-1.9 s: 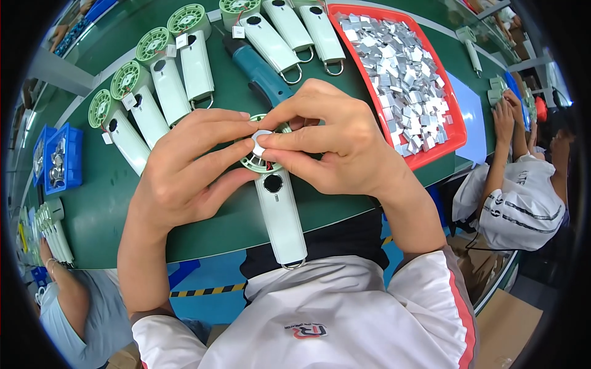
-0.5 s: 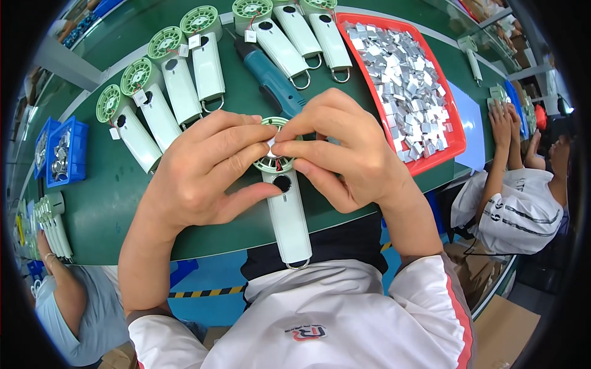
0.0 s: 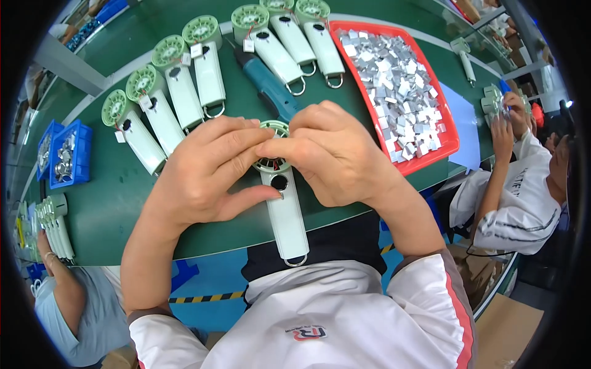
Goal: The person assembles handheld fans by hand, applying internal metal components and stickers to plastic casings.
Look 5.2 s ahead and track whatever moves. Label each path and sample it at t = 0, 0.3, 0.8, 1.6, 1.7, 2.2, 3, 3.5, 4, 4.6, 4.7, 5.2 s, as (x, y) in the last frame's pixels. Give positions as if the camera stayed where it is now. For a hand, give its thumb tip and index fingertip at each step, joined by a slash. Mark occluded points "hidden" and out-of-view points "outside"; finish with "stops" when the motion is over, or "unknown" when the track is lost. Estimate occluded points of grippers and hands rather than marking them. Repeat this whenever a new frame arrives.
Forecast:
mint green handheld fan: (282, 196) (282, 194) (281, 187) (302, 186) (298, 185) (273, 199) (272, 194) (272, 194) (272, 200) (279, 205) stops
left hand: (267, 190)/(271, 143) (268, 189)/(268, 147) (261, 180)/(267, 147) (210, 146)/(235, 118) (219, 159)/(239, 129) (245, 192)/(253, 164) (243, 189)/(254, 161) (242, 190)/(252, 162) (241, 187)/(253, 158) (248, 187)/(257, 158) (248, 187)/(258, 158) (253, 189)/(264, 157)
right hand: (292, 162)/(263, 147) (301, 167)/(293, 148) (263, 219)/(301, 207) (291, 223)/(321, 214) (289, 222)/(319, 213) (267, 233)/(296, 224) (264, 226)/(290, 184) (266, 226)/(291, 183) (273, 219)/(298, 178) (297, 174)/(270, 161) (299, 171)/(270, 159) (297, 166)/(268, 160)

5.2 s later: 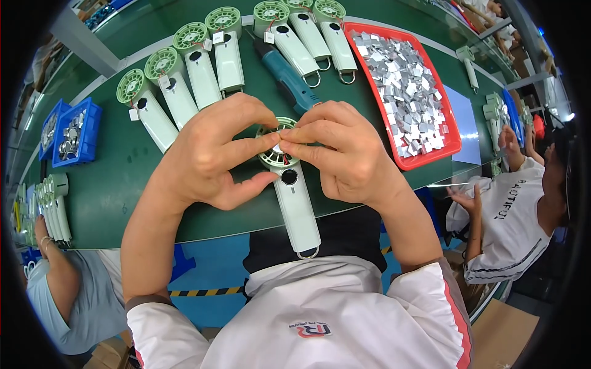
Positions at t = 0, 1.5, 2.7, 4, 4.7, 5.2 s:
mint green handheld fan: (292, 187) (318, 190) (332, 189) outside outside outside
left hand: (265, 171)/(282, 138) (240, 154)/(253, 118) (242, 155)/(232, 84) (291, 154)/(282, 105) (286, 160)/(273, 126) (278, 155)/(269, 124)
right hand: (310, 152)/(284, 142) (250, 214)/(282, 200) (276, 208)/(302, 197) outside outside outside

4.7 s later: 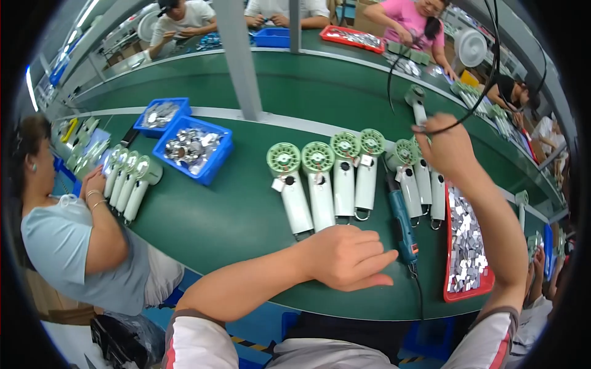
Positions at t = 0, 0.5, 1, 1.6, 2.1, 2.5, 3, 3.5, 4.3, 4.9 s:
mint green handheld fan: (418, 109) (490, 159) stops
mint green handheld fan: (292, 191) (292, 191) (292, 191) (292, 191) (284, 187) (258, 188) (346, 271) (365, 268) (369, 275) (369, 275)
left hand: (384, 276)/(390, 254) (378, 270)/(387, 251) (372, 245)/(379, 233) (316, 152)/(302, 157) (296, 187)/(270, 197) (268, 188)/(250, 200) (346, 286)/(331, 274) (375, 279)/(343, 278) (152, 110)/(148, 108) (145, 103)/(137, 102)

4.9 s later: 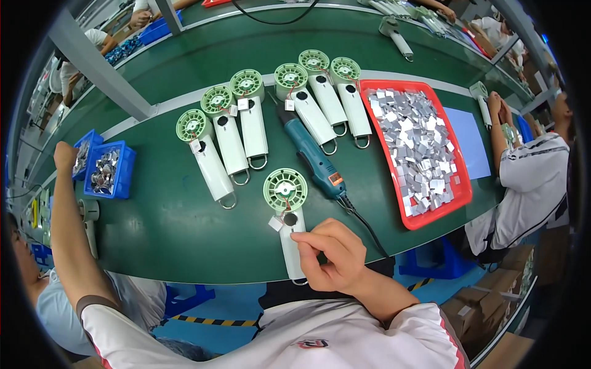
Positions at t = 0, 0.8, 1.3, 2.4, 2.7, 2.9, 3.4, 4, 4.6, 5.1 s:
round finned metal heat sink: hidden (247, 100) (280, 148) (288, 169) (290, 171) (292, 172) (291, 172) (289, 172) (283, 170) (279, 185)
left hand: (75, 149)/(68, 152) (239, 121)/(223, 95) (270, 168)/(259, 136) (276, 184)/(274, 158) (267, 173)/(279, 164) (266, 172)/(279, 166) (264, 171)/(279, 165) (267, 171)/(280, 160) (271, 179)/(279, 165) (268, 177)/(265, 161)
right hand: (305, 239)/(295, 233) (290, 194)/(293, 189) (296, 198)/(296, 191) (304, 179)/(298, 157) (305, 169)/(298, 168) (307, 167)/(297, 171) (307, 169)/(296, 174) (305, 167)/(297, 172) (307, 163)/(301, 165) (303, 186)/(292, 170)

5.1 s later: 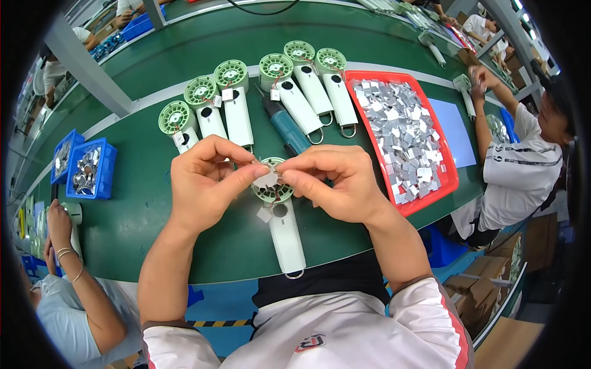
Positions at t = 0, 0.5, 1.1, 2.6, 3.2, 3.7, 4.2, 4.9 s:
left hand: (254, 169)/(250, 153) (258, 167)/(261, 148) (258, 166)/(265, 148) (263, 205)/(278, 165) (258, 209)/(276, 186) (254, 208)/(274, 188) (253, 208)/(274, 189) (258, 206)/(275, 187)
right hand: (291, 178)/(279, 161) (292, 170)/(282, 136) (291, 183)/(277, 160) (296, 192)/(287, 177) (306, 182)/(290, 177) (307, 179)/(286, 172) (307, 189)/(278, 179) (305, 193)/(284, 184)

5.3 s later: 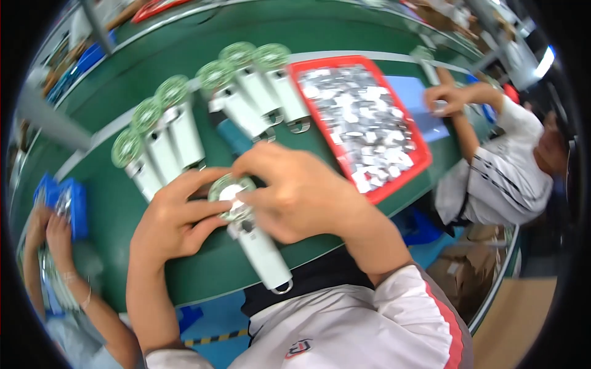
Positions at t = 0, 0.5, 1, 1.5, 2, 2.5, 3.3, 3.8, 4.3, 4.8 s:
mint green handheld fan: (250, 232) (309, 238) (365, 233) (381, 232) (371, 236) (431, 273) stops
round finned metal heat sink: (232, 196) (239, 196) (242, 193) (241, 192) (240, 197) (254, 201) (254, 201) hidden hidden hidden
light blue sheet: (417, 106) (417, 106) (417, 106) (417, 106) (417, 106) (417, 106) (440, 162) (390, 191) (377, 204) (406, 157)
clear plastic film: hidden hidden (486, 165) (486, 165) (463, 163) (473, 179) (553, 229) (517, 231) (484, 194) (450, 118)
left hand: (218, 219)/(229, 202) (208, 221)/(219, 201) (201, 214)/(211, 197) (197, 215)/(207, 197) (195, 220)/(207, 200) (176, 207)/(183, 159) (457, 159)/(437, 171) (438, 160)/(434, 163) (430, 129)/(425, 130) (407, 38)/(379, 66)
right hand: (260, 209)/(241, 199) (282, 230)/(266, 214) (429, 172)/(432, 161) (413, 174)/(418, 161) (442, 172)/(444, 175) (444, 187)/(441, 182) (451, 193)/(458, 176) (424, 218)/(399, 199) (419, 208)/(406, 199) (444, 173)/(435, 165)

